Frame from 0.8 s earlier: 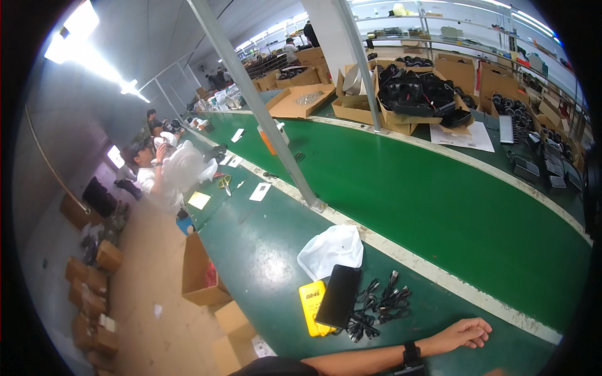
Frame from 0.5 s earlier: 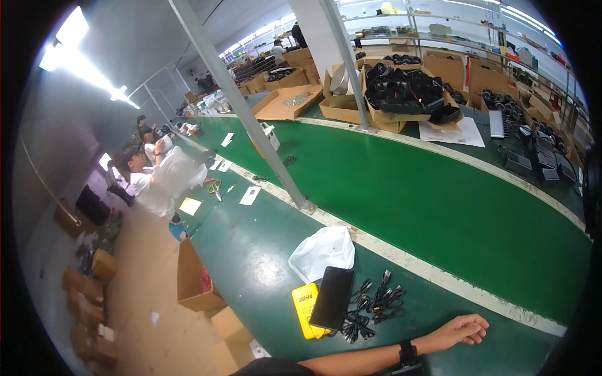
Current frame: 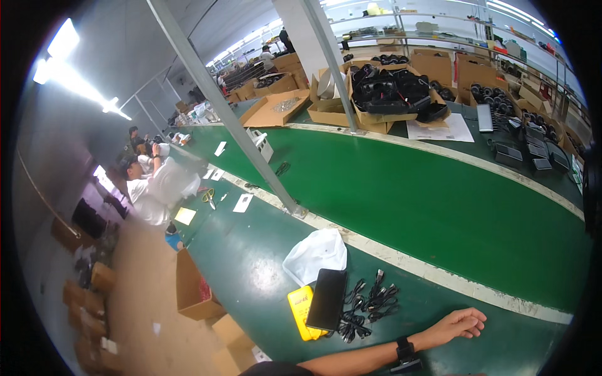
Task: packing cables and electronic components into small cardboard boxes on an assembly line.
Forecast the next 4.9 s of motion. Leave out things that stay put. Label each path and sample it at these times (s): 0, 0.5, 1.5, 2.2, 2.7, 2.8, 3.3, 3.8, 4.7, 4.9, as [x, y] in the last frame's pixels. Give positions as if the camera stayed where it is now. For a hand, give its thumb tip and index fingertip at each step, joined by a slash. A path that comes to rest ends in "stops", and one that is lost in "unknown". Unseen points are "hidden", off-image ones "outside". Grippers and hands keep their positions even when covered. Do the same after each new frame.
coiled black cable: [282, 169] [282, 169] [282, 169] [282, 169] [282, 169] [282, 169] [282, 169] [282, 169] [391, 205] [429, 259]
left hand: [478, 319]/[486, 321] [479, 319]/[487, 320] [479, 319]/[487, 321] [478, 320]/[486, 321] [479, 320]/[487, 321] [478, 319]/[486, 321] [476, 321]/[484, 321] [473, 300]/[482, 297] [382, 204]/[382, 201] [419, 247]/[422, 243]

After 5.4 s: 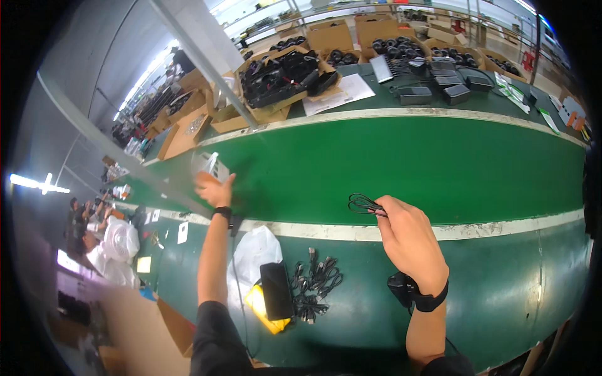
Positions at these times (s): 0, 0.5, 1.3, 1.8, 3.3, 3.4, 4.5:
orange and white small box: [213, 169] [246, 167] [313, 329] [314, 331] [330, 325] [331, 326] [412, 203]
coiled black cable: [365, 204] [398, 234] hidden hidden hidden hidden hidden
left hand: [225, 175]/[186, 183] [251, 184]/[236, 175] [355, 309]/[316, 272] [350, 305]/[328, 271] [345, 314]/[354, 303] [347, 313]/[357, 303] outside
right hand: [381, 218]/[379, 212] [410, 227]/[396, 204] [355, 301]/[351, 292] [351, 310]/[338, 300] [372, 308]/[369, 304] [373, 306]/[369, 304] [396, 192]/[407, 162]

